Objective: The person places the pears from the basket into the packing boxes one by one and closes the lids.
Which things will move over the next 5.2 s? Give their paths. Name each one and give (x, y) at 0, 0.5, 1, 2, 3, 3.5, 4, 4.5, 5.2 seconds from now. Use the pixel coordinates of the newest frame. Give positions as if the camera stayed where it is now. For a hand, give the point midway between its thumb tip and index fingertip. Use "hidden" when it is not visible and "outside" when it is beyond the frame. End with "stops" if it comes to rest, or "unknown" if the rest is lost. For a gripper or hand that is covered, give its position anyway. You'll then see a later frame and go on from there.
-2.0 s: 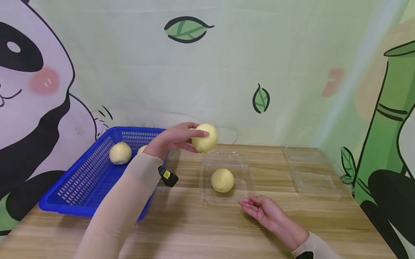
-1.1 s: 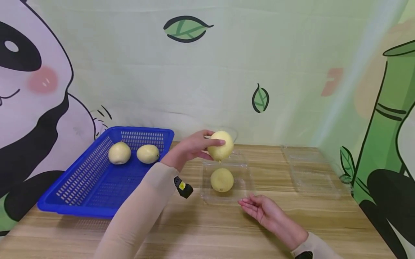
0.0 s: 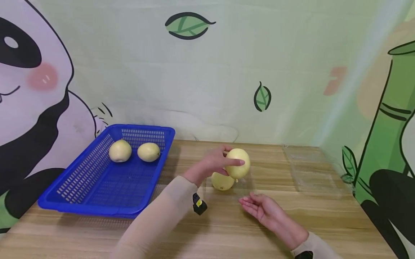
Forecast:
yellow pear: (237, 163) (242, 170) (240, 174) (240, 181) stops
left hand: (235, 156) (240, 161) (239, 165) (239, 171) (226, 151) (203, 156) (193, 164) (190, 176) (193, 182)
right hand: (241, 189) (241, 189) (241, 190) (241, 190) (241, 190) (244, 191) (248, 196) (261, 190) (260, 155)

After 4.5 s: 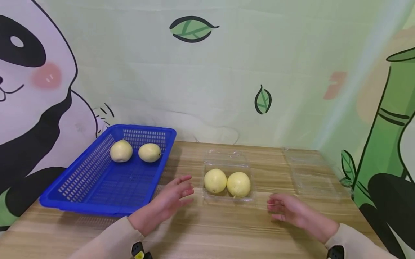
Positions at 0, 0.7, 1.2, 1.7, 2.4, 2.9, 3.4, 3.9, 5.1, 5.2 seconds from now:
left hand: (191, 177) (194, 183) (198, 184) stops
right hand: (261, 192) (261, 157) (252, 153) (249, 154) (241, 160) (241, 160) (242, 157) (242, 154) (247, 161) (247, 162)

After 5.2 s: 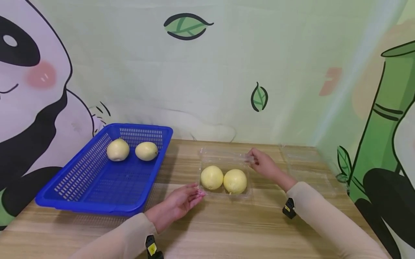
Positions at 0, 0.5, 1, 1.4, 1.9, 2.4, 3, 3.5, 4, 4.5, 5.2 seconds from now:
left hand: (197, 183) (198, 181) (194, 178) (198, 182) (200, 183) (199, 182) (194, 177) (201, 165) (210, 173) (208, 177) (208, 178)
right hand: (244, 159) (241, 161) (240, 164) (241, 164) (241, 165) (241, 164) (242, 158) (257, 154) (262, 163) (258, 176) (242, 188)

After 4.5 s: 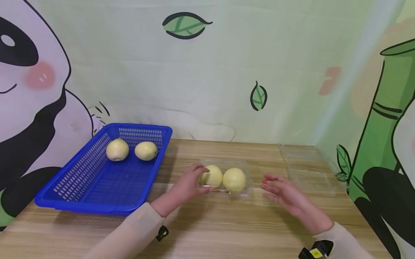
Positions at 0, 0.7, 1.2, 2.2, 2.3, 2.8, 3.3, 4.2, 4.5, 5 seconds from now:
yellow pear: (234, 181) (234, 181) (234, 181) (234, 181) (234, 181) (234, 181) (234, 181) (226, 174) (221, 169) (214, 162)
yellow pear: (212, 177) (212, 177) (212, 177) (212, 177) (212, 177) (212, 177) (212, 177) (204, 170) (199, 165) (193, 159)
clear plastic clamshell box: (224, 178) (224, 178) (224, 178) (224, 178) (224, 178) (224, 177) (223, 178) (216, 171) (211, 166) (203, 160)
left hand: (208, 177) (207, 178) (207, 178) (206, 174) (205, 172) (196, 189) (191, 186) (195, 189) (197, 191) (197, 192)
right hand: (257, 175) (242, 187) (241, 188) (241, 188) (242, 187) (243, 187) (242, 186) (233, 179) (227, 174) (220, 167)

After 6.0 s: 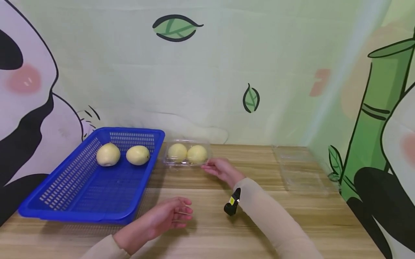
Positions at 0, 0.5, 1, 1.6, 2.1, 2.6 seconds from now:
right hand: (203, 160) (199, 157) (198, 156) (198, 155) (207, 154) (222, 155)

